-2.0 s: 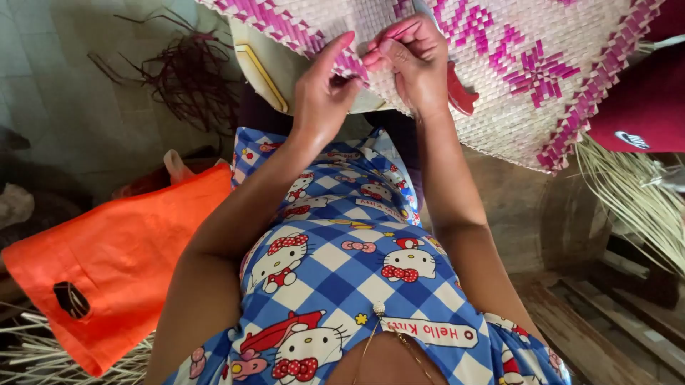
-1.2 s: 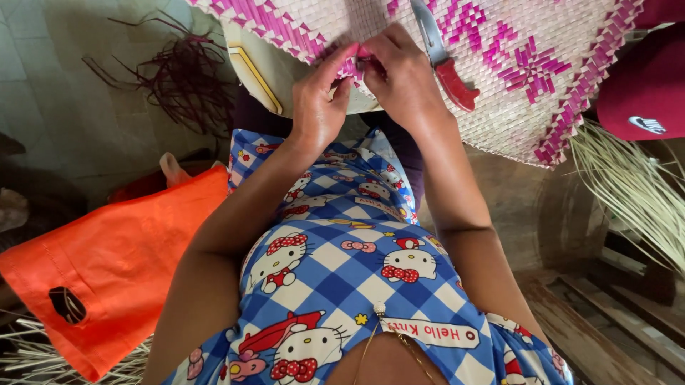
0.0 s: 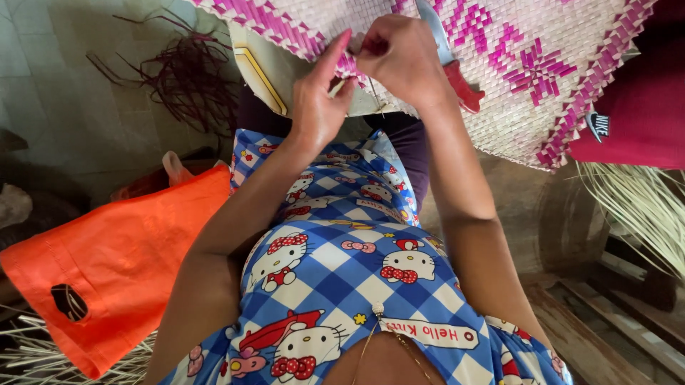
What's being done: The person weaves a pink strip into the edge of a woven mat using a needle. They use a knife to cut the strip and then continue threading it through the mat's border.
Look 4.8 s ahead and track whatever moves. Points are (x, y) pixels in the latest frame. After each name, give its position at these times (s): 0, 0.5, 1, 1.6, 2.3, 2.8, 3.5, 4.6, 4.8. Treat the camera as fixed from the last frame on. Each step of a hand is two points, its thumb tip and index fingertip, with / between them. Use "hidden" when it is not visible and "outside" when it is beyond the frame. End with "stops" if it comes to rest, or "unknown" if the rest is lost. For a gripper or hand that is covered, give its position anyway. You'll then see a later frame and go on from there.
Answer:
metal weaving needle: (374, 91) hidden hidden (360, 89) hidden hidden hidden (371, 54) (373, 55)
short pink strip end: hidden (336, 67) (338, 65) (350, 88) (348, 59) (351, 58) (356, 51) (360, 48) (364, 49)
left hand: (356, 80)/(343, 33) (359, 82)/(322, 31) (357, 84)/(331, 31) (354, 98)/(344, 53) (347, 58)/(345, 58) (341, 55)/(343, 56) (345, 59)/(343, 45) (349, 59)/(345, 45) (353, 59)/(350, 47)
right hand: (361, 54)/(374, 65) (337, 78)/(340, 67) (343, 65)/(349, 67) (368, 82)/(372, 88) (357, 63)/(364, 64) (384, 62)/(373, 68) (369, 68)/(375, 64) (380, 62)/(376, 58) (380, 62)/(378, 58)

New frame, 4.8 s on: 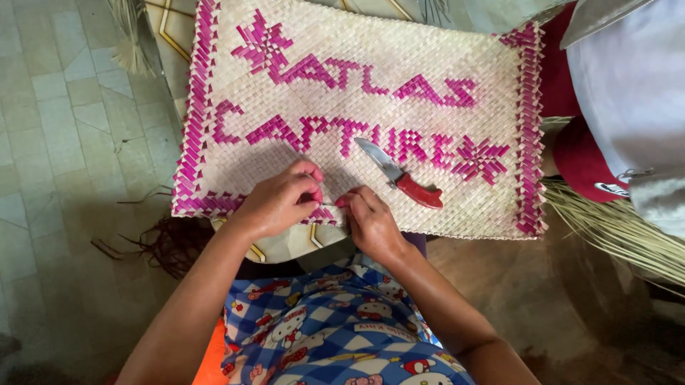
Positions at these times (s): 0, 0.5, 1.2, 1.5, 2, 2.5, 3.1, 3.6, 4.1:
metal weaving needle: (333, 204) (332, 204) (328, 206) hidden hidden hidden (357, 175) (348, 177) (386, 199)
short pink strip end: (324, 201) (323, 202) (322, 207) (318, 205) (312, 202) stops
left hand: (318, 210)/(313, 203) (320, 211)/(314, 202) (320, 207)/(312, 201) (314, 208)/(314, 201) (318, 220)/(316, 199) (308, 194)/(304, 187) (312, 206)/(310, 201) (309, 210)/(306, 197) (313, 206)/(308, 200)
right hand: (341, 206)/(338, 203) (343, 203)/(339, 203) (337, 207)/(337, 204) (336, 209)/(339, 207) (327, 195)/(335, 190) (372, 192)/(372, 187) (334, 205)/(333, 200) (363, 182)/(358, 174) (419, 204)/(415, 166)

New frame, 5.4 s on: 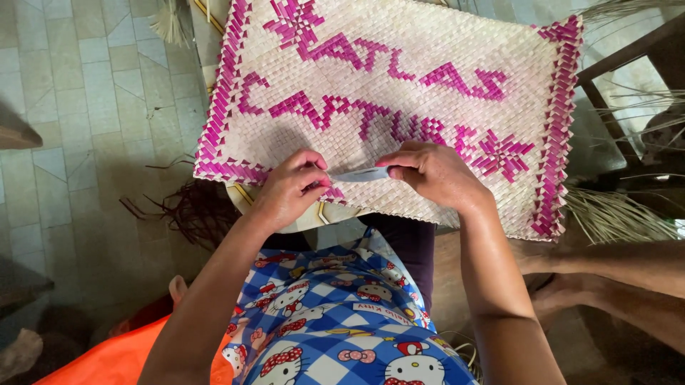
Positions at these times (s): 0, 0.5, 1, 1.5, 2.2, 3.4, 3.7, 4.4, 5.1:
red-handled knife: (387, 172) (387, 177) (403, 164) (357, 190) (301, 169) (311, 159) (313, 158) (300, 169) (385, 164)
left hand: (326, 189)/(327, 185) (328, 194)/(330, 191) (333, 184)/(327, 180) (328, 176)/(325, 172) (295, 189)/(299, 154) (331, 185)/(326, 181) (327, 181)/(327, 173) (303, 190)/(290, 170) (321, 186)/(323, 173)
right hand: (390, 168)/(378, 161) (391, 174)/(380, 170) (406, 176)/(403, 156) (358, 190)/(365, 187) (334, 188)/(330, 183) (344, 187)/(343, 181) (335, 188)/(333, 181) (342, 170)/(345, 165) (387, 167)/(378, 170)

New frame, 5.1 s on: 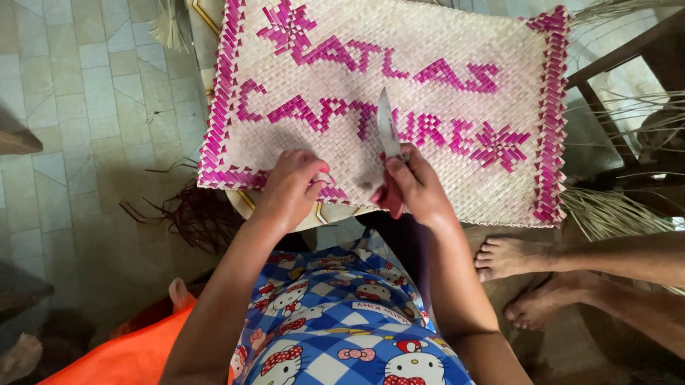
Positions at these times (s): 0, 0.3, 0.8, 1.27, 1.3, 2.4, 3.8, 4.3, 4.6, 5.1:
red-handled knife: (393, 154) (393, 165) (355, 175) (351, 173) (351, 173) (349, 172) (406, 130) (345, 163) stops
left hand: (323, 186)/(324, 172) (331, 183)/(329, 180) (330, 179)/(326, 180) (329, 178)/(325, 179) (329, 178)/(325, 180) (328, 178)/(321, 179) (349, 246)/(351, 243) (360, 277)/(358, 251) (298, 246)/(299, 228) (269, 227)/(254, 208)
right hand: (388, 162)/(379, 166) (404, 175)/(392, 164) (364, 182)/(352, 177) (360, 176)/(347, 172) (360, 176)/(347, 172) (362, 177)/(344, 175) (408, 154)/(404, 131) (346, 183)/(347, 159) (341, 181)/(346, 157) (345, 178)/(351, 159)

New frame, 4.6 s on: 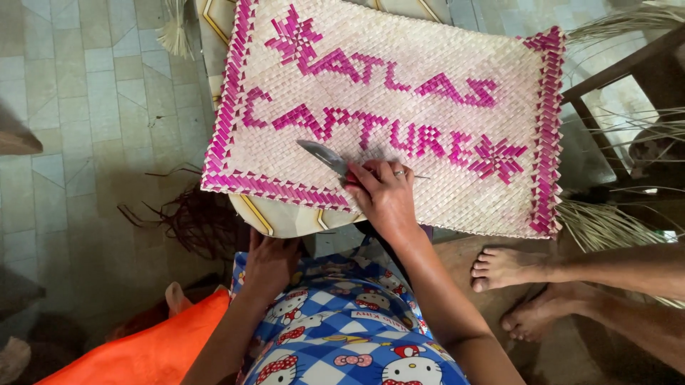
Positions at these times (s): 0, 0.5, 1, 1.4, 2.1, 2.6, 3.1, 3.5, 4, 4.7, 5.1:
left hand: (298, 252)/(300, 234) (269, 233)/(256, 213) (245, 267)/(241, 265) (233, 268)/(235, 266) (202, 279)/(198, 287) (197, 279)/(188, 290) (192, 280)/(177, 282) (195, 284)/(190, 300) (190, 278)/(184, 293) (137, 240)/(138, 223) (259, 207)/(251, 207)

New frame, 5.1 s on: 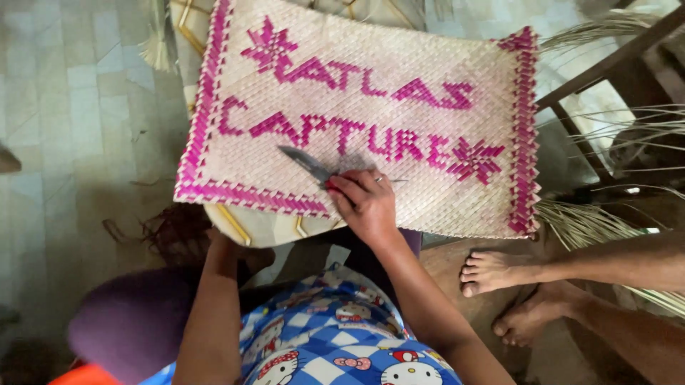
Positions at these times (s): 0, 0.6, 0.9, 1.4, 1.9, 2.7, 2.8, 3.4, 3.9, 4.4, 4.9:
red-handled knife: (326, 178) (327, 179) (321, 185) (318, 188) (309, 188) (282, 99) stops
long pink strip: hidden hidden (87, 173) (291, 223) (233, 180) (223, 184) (234, 184) (298, 189) (342, 168) (366, 141) (412, 130)
left hand: (244, 220)/(235, 220) (124, 174)/(104, 176) outside (274, 247)/(284, 231) (242, 197)/(253, 194) (235, 201)/(244, 189) (235, 199)/(248, 189) (284, 218)/(282, 211) (233, 216)/(234, 212) (286, 215)/(295, 205) (214, 214)/(220, 198)
right hand: (329, 191)/(330, 181) (329, 193)/(331, 185) (324, 198)/(326, 185) (330, 212)/(336, 189) (323, 205)/(320, 185) (299, 112)/(290, 98) (286, 133)/(279, 129) (300, 215)/(284, 209) (422, 143)/(413, 140) (306, 197)/(297, 196) (412, 140)/(404, 141)

